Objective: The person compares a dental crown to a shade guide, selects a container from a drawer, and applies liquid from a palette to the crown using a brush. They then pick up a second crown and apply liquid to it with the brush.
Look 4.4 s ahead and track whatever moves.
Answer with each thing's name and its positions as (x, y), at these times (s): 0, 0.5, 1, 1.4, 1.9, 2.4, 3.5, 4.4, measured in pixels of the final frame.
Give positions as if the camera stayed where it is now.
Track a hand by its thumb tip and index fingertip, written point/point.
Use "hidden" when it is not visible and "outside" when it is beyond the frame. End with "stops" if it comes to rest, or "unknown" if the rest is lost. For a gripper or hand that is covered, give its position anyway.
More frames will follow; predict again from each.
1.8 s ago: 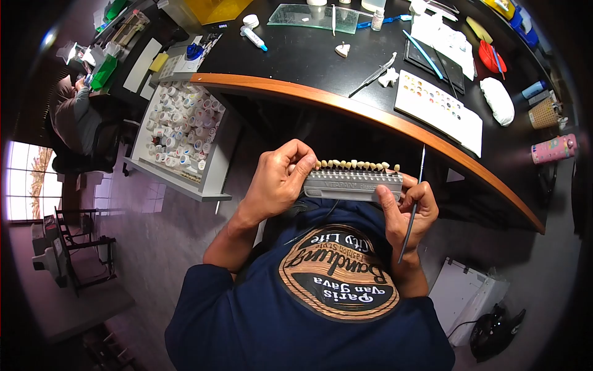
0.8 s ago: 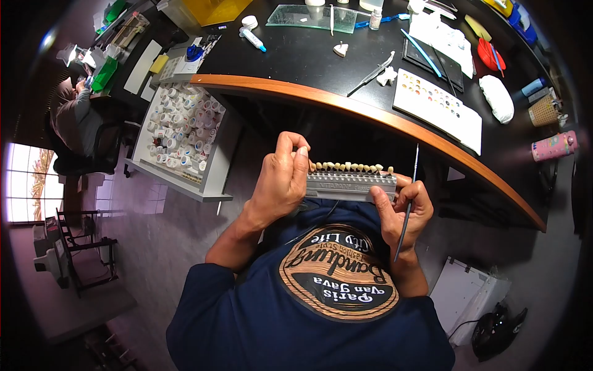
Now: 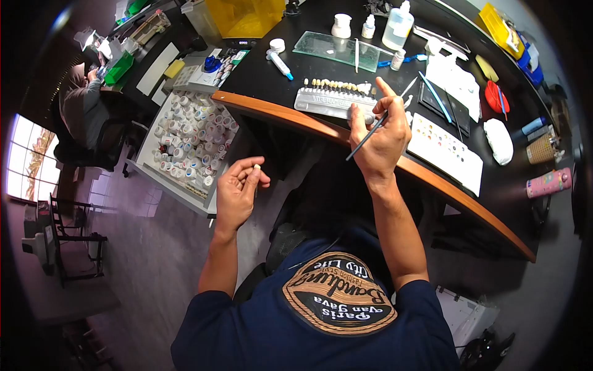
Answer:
grey dental shade guide holder: (334, 101) (324, 104) (313, 100) (317, 105) (317, 105) (317, 105) (327, 111) (317, 87)
single tooth shade tab: (257, 168) (197, 215) (206, 206) (212, 198) (227, 167) (244, 160) (441, 102) hidden
dark-handled fine paintbrush: (376, 127) (371, 130) (352, 126) (391, 134) (460, 149) (485, 157) (479, 128) hidden
grey drawer of small jars: (190, 144) (190, 144) (188, 144) (189, 140) (196, 125) (197, 97) hidden hidden
left hand: (258, 169)/(262, 159) (192, 209)/(190, 209) (207, 205)/(210, 205) (210, 195)/(213, 195) (223, 163)/(226, 161) (246, 143)/(248, 140) (337, 114)/(356, 76) (318, 88)/(333, 60)
right hand: (359, 108)/(375, 100) (349, 111)/(361, 111) (336, 108)/(349, 108) (371, 107)/(375, 100) (439, 118)/(452, 134) (463, 135)/(475, 148) (455, 116)/(459, 116) unknown

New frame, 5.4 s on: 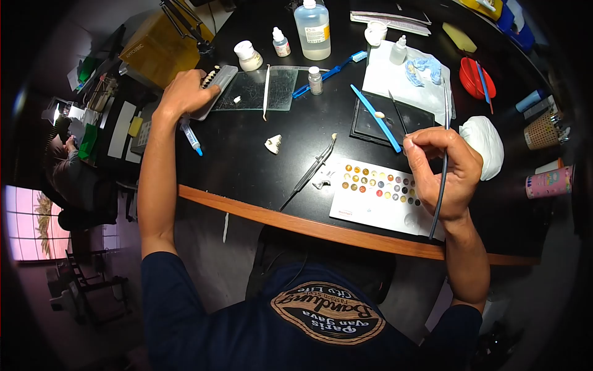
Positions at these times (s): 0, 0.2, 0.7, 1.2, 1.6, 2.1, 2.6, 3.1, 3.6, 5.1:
single tooth shade tab: (386, 121) (383, 123) (379, 125) (379, 127) (382, 124) (385, 128) (381, 141) (378, 154) (391, 137) (380, 140)
dark-handled fine paintbrush: (445, 165) (441, 163) (438, 162) (438, 163) (445, 161) (444, 153) (434, 151) (435, 153) (448, 146) (442, 154)
metal locking forceps: (310, 173) (310, 173) (310, 173) (316, 160) (311, 138) (335, 99) (356, 155) (351, 139) (271, 64) (339, 113)
ivory dental crown: (335, 136) (335, 136) (335, 136) (329, 131) (331, 110) (366, 74) (390, 153) (383, 128) (297, 41) (360, 124)
left hand: (215, 89)/(202, 79) (217, 84)/(203, 75) (301, 161)/(296, 156) (305, 176)/(295, 166) (299, 153)/(291, 148) (340, 116)/(343, 97) (336, 156)/(376, 147) (358, 155)/(359, 142) (282, 98)/(273, 78) (331, 117)/(331, 107)
right hand: (411, 142)/(415, 139) (408, 143)/(412, 141) (405, 144)/(408, 144) (404, 146)/(409, 146) (406, 144)/(412, 144) (407, 142)/(412, 143) (399, 165)/(410, 160) (396, 160)/(408, 155) (415, 144)/(423, 141) (401, 152)/(413, 151)

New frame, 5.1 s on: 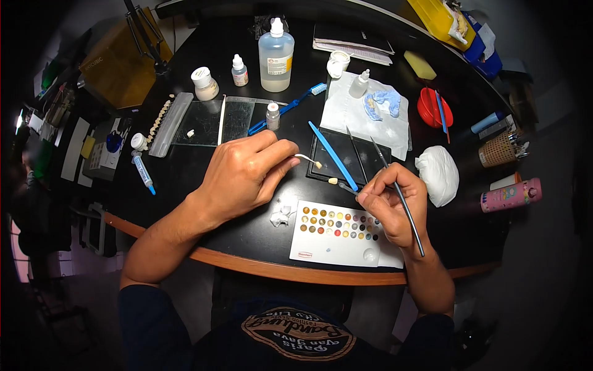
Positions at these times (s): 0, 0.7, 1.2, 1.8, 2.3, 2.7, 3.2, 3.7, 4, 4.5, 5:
single tooth shade tab: (340, 185) (323, 182) (321, 182) (322, 184) (324, 199) (317, 221) (319, 213) (354, 162) (346, 160) stops
dark-handled fine paintbrush: (401, 196) (391, 207) (389, 203) (390, 204) (392, 208) (383, 219) (384, 213) (398, 187) (392, 186) (330, 352) (348, 348)
metal locking forceps: (298, 156) (299, 161) (301, 164) (299, 169) (293, 179) (289, 204) (289, 204) (290, 205) (291, 202) (285, 192) (283, 188)
ivory dental crown: (318, 165) (314, 163) (315, 167) (316, 172) (305, 186) (295, 216) (295, 217) (297, 218) (298, 215) (292, 204) (291, 200)
left hand: (291, 161)/(292, 152) (302, 166)/(300, 170) (304, 168)/(302, 173) (306, 180)/(305, 179) (289, 186)/(287, 188) (276, 209)/(260, 203) (275, 209)/(259, 203) (274, 210)/(258, 203) (275, 208)/(261, 204) (275, 201)/(261, 196) (274, 198)/(261, 191)
right hand: (361, 195)/(373, 194) (347, 199)/(360, 202) (345, 198)/(358, 201) (346, 199)/(359, 202) (347, 208)/(363, 209) (339, 227)/(355, 225) (341, 221)/(356, 219) (370, 171)/(378, 172) (361, 173)/(375, 178) outside outside

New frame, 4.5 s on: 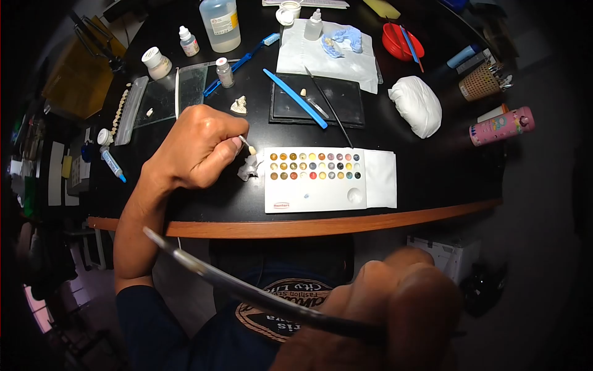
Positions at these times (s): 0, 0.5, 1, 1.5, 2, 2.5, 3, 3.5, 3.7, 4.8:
dark-handled fine paintbrush: (296, 313) (327, 307) (323, 365) (340, 320) (298, 362) (336, 366) (329, 322) (388, 239) (410, 220) (399, 200)
metal locking forceps: (242, 139) (239, 135) (239, 135) (240, 132) (240, 136) (240, 134) (241, 135) (243, 131) (260, 153) (249, 150)
ivory dental crown: (252, 150) (250, 146) (249, 146) (250, 142) (249, 146) (248, 145) (251, 145) (255, 141) (272, 165) (261, 160)
white stain palette with coloured wells: (315, 179) (315, 179) (315, 179) (315, 179) (315, 179) (315, 179) (315, 179) (315, 179) (314, 179) (296, 181)
left hand: (232, 149)/(219, 149) (229, 146)/(218, 144) (229, 145)/(219, 142) (228, 144)/(215, 143) (228, 146)/(219, 145) (234, 145)/(220, 144) (231, 146)/(218, 143) (238, 158)/(226, 139) (268, 201)/(245, 156) (259, 202)/(232, 150)
right hand: outside outside outside outside/(415, 344) outside outside outside/(373, 348) (371, 292)/(388, 281) (386, 193)/(399, 207) (400, 195)/(383, 191)

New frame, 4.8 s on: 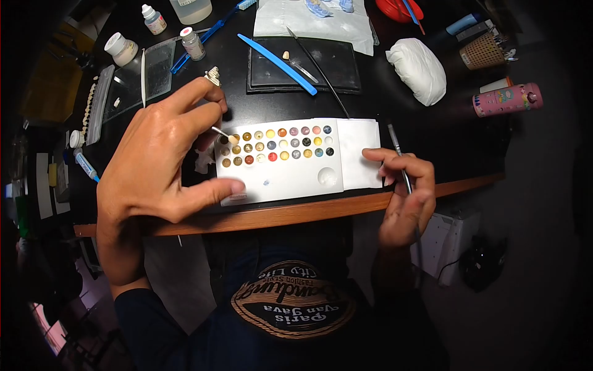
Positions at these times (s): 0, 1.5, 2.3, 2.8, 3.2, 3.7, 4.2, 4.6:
dark-handled fine paintbrush: (407, 181) (392, 202) (390, 204) (385, 210) (383, 212) (386, 211) (386, 207) (377, 199)
metal locking forceps: (218, 130) (217, 120) (217, 120) (218, 120) (217, 121) (218, 121) (221, 122) (224, 107)
ivory dental crown: (233, 140) (233, 131) (232, 131) (234, 131) (233, 131) (235, 131) (238, 132) (240, 115)
left hand: (233, 193)/(199, 133) (198, 138)/(191, 129) (199, 138)/(191, 129) (200, 137)/(193, 129) (203, 135)/(194, 129) (204, 133)/(195, 129) (205, 132)/(194, 129) (214, 123)/(238, 102)
right hand: (408, 176)/(386, 169) (356, 186)/(360, 189) (355, 188)/(360, 192) (354, 196)/(355, 195) (354, 199)/(352, 197) (355, 198)/(355, 196) (363, 197)/(366, 192) (325, 177)/(346, 179)

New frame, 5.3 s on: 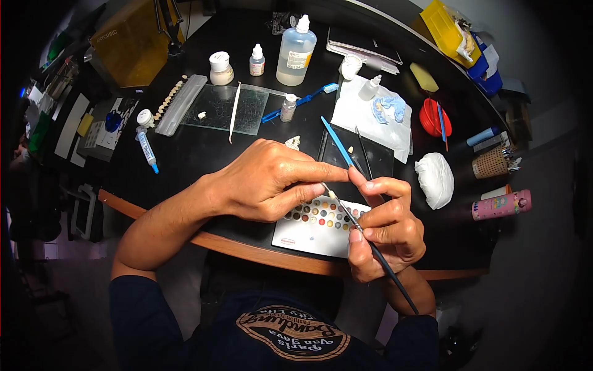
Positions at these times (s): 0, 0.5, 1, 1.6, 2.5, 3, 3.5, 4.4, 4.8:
dark-handled fine paintbrush: (375, 250) (382, 242) (376, 245) (380, 235) (382, 248) (371, 250) (367, 250) (370, 251) (373, 248)
left hand: (312, 191)/(343, 173) (314, 190)/(336, 178) (313, 188)/(332, 178) (319, 186)/(334, 175) (309, 193)/(333, 181) stops
right hand: (354, 229)/(367, 232) (359, 218)/(371, 210) (354, 220)/(356, 217) (358, 209)/(368, 202) (356, 221)/(364, 218) (346, 226)/(354, 228) (342, 224)/(350, 228) (346, 227)/(355, 228) (348, 228)/(358, 223)

